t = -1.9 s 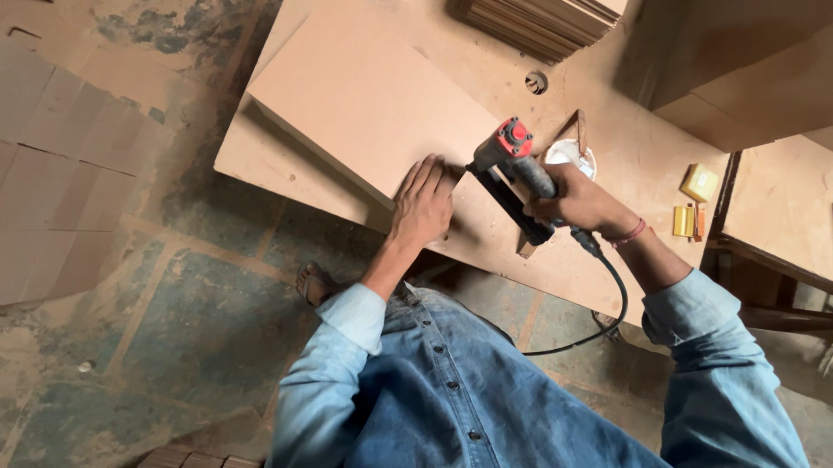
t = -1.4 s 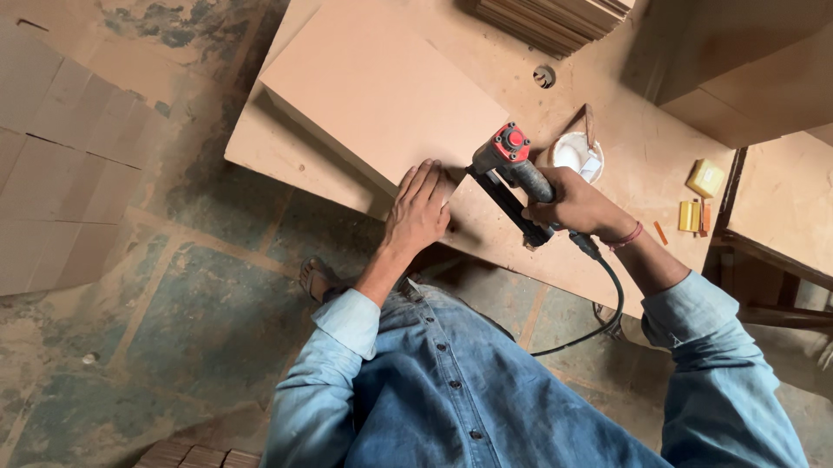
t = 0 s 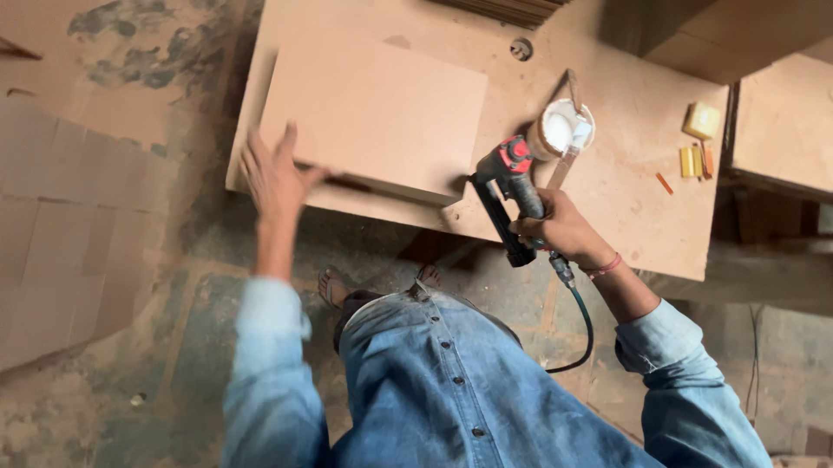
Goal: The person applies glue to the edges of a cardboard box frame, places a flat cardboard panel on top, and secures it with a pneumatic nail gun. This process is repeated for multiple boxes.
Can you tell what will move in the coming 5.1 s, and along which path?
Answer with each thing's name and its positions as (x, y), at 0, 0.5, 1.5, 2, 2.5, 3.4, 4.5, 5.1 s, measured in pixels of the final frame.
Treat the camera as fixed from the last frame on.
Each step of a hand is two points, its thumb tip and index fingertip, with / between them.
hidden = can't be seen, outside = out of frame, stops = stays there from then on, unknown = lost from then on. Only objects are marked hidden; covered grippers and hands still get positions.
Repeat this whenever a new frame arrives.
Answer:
red and grey pneumatic nail gun: (510, 191) (520, 215) (452, 217) (402, 219) (374, 220) (310, 220) (637, 216) (628, 190)
closed cardboard box: (371, 117) (382, 138) (389, 139) (385, 138) (378, 138) (371, 134) (400, 186) outside
left hand: (334, 170)/(291, 120) (447, 199)/(458, 187) (392, 201)/(398, 190) (347, 203)/(355, 192) (331, 204)/(338, 192) (292, 201)/(299, 192) (334, 238)/(321, 219) (292, 107)/(300, 94)
right hand: (516, 227)/(514, 209) (522, 255)/(519, 233) (465, 259)/(470, 247) (421, 264)/(425, 246) (398, 266)/(405, 253) (342, 267)/(351, 256) (620, 241)/(624, 229) (621, 204)/(615, 206)

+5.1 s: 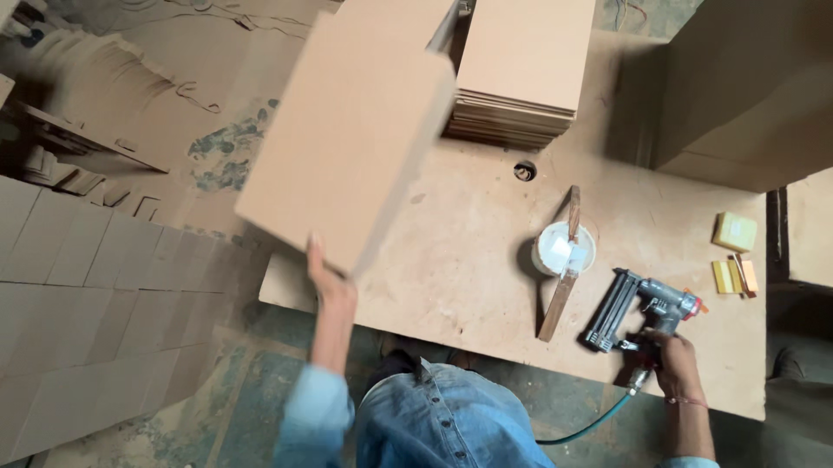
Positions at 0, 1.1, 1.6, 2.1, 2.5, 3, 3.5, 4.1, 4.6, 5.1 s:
closed cardboard box: (346, 143) (367, 8) stops
open cardboard box frame: hidden hidden (495, 111) (379, 278) (388, 256) (394, 256) (395, 256) (401, 256) (401, 257) (394, 256)
wooden glue spreader stick: (562, 292) (562, 292) (562, 292) (562, 292) (562, 278) (544, 304) (467, 352) (442, 342) (400, 344) (446, 354)
left hand: (310, 240)/(322, 225) (374, 206)/(373, 199) (345, 256)/(338, 239) (310, 293)/(298, 265) (311, 287)/(299, 254) (317, 286)/(305, 259) (317, 285)/(309, 263) (307, 289)/(315, 279) stops

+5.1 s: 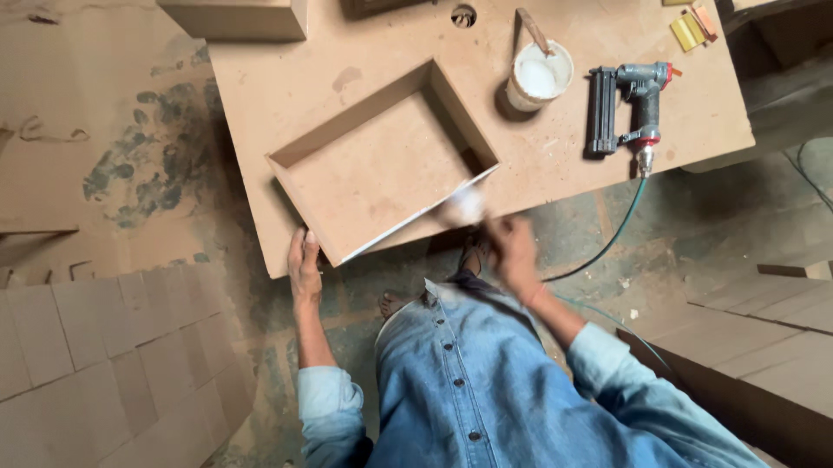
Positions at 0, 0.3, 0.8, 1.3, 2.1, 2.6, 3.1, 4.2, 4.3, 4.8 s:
open cardboard box frame: (381, 161) (382, 159) (395, 165) (364, 158) (359, 160) (354, 165) (346, 150) (348, 174) (346, 174) (361, 165)
wooden glue spreader stick: (482, 221) (460, 229) (425, 262) (492, 175) (479, 252) (549, 68) (569, 96) (491, 187) (481, 156) (492, 210)
left hand: (311, 235)/(309, 226) (333, 228)/(319, 221) (332, 244)/(304, 218) (259, 167)/(245, 137) (261, 162)/(244, 143) (388, 234)/(336, 227) (276, 174)/(278, 127) (346, 250)/(360, 230) (345, 250)/(359, 229) (359, 235)/(355, 226)
right hand: (495, 245)/(485, 215) (476, 246)/(460, 221) (461, 267)/(439, 268) (494, 188)/(494, 162) (509, 267)/(478, 241) (550, 81)/(554, 80) (591, 99)/(573, 98) (503, 180)/(469, 174) (499, 168)/(467, 153) (512, 222)/(481, 201)

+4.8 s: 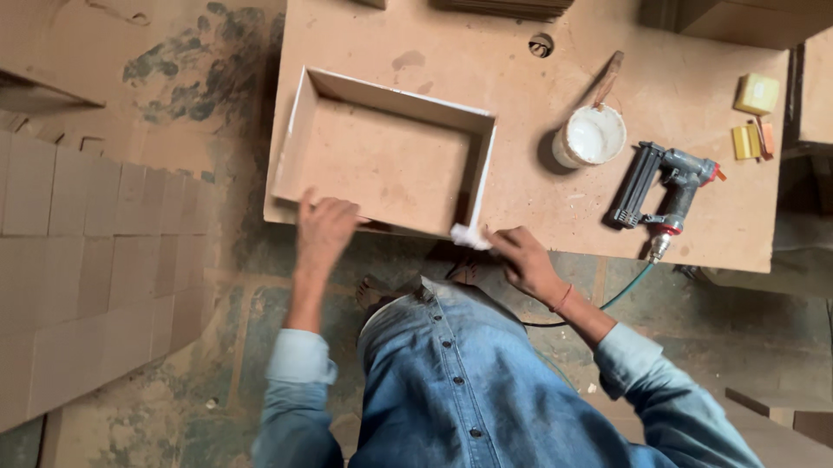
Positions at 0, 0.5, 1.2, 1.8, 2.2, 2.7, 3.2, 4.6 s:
open cardboard box frame: (385, 153) (415, 154) (428, 155) (427, 158) (416, 158) (406, 161) (411, 160) (425, 153)
flat cardboard panel: hidden hidden hidden hidden hidden outside outside (428, 142)
wooden glue spreader stick: (492, 244) (466, 256) (356, 250) (352, 241) (543, 271) (605, 155) (611, 170) (611, 170)
left hand: (358, 218)/(357, 208) (301, 199)/(294, 180) (318, 209)/(313, 185) (319, 211)/(313, 188) (318, 207)/(309, 188) (323, 208)/(310, 185) (309, 228)/(304, 216) (358, 218)/(317, 162)
right hand: (507, 263)/(484, 232) (474, 273)/(476, 244) (375, 269)/(377, 240) (371, 268)/(364, 230) (540, 281)/(553, 263) (608, 166)/(627, 163) outside (517, 167)/(529, 147)

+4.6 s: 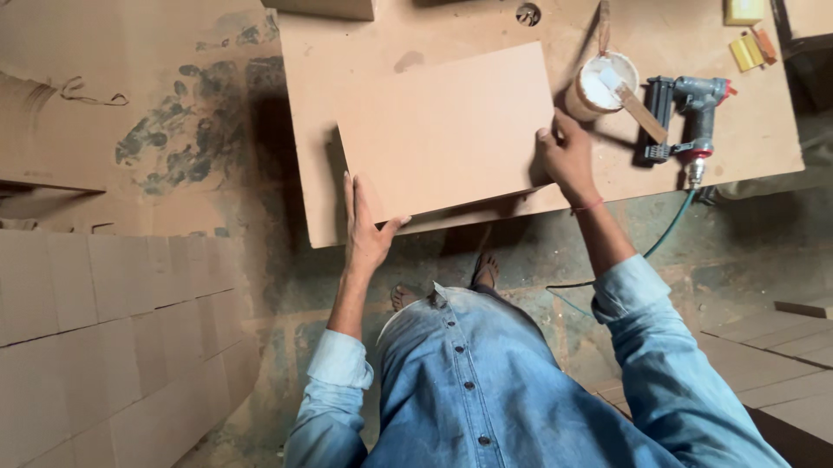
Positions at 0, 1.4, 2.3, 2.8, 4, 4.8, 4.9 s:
red and grey pneumatic nail gun: (683, 114) (683, 114) (699, 152) (670, 202) (550, 206) (539, 211) (521, 216)
open cardboard box frame: (445, 143) (431, 154) (421, 158) (437, 153) (443, 150) (449, 147) (450, 148)
flat cardboard panel: (445, 133) (430, 146) (421, 150) (438, 145) (447, 142) (452, 139) (455, 139)
left hand: (404, 218)/(355, 175) (382, 225)/(354, 196) (380, 227)/(351, 200) (393, 222)/(363, 193) (402, 219)/(368, 188) (393, 218)/(372, 193) (385, 218)/(372, 198)
right hand: (542, 130)/(548, 108) (556, 200)/(544, 171) (707, 163)/(711, 164) (668, 227)/(670, 220) (545, 240)/(542, 217) (523, 249)/(527, 235) (504, 253)/(514, 245)

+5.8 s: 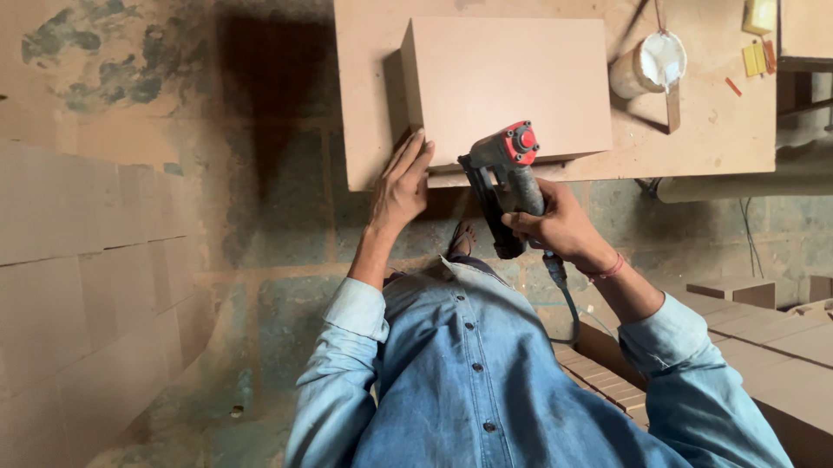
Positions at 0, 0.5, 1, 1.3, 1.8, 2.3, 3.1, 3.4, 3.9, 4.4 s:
red and grey pneumatic nail gun: (502, 182) (486, 182) (592, 198) (652, 219) (669, 188) (648, 134) (657, 114) (650, 117) (648, 121) (664, 120)
open cardboard box frame: (505, 99) (504, 93) (510, 97) (499, 102) (477, 132) (455, 143) (450, 142) (448, 143) (450, 142) (462, 136)
flat cardboard panel: (512, 91) (511, 86) (515, 89) (503, 94) (478, 126) (454, 137) (449, 137) (447, 138) (449, 137) (461, 131)
left hand: (422, 174)/(431, 144) (416, 189)/(431, 142) (470, 159)/(458, 138) (574, 112)/(548, 71) (577, 132)/(577, 88) (472, 38)/(413, 26) (442, 28)/(404, 26) (442, 28)/(403, 25) (443, 26)/(404, 23) (518, 79)/(485, 40)
right hand: (507, 219)/(513, 209) (491, 219)/(498, 210) (583, 229)/(593, 228) (638, 241)/(646, 240) (662, 210)/(672, 212) (658, 166)/(651, 152) (678, 148)/(667, 131) (675, 150)/(664, 137) (675, 151)/(660, 137) (691, 155)/(674, 135)

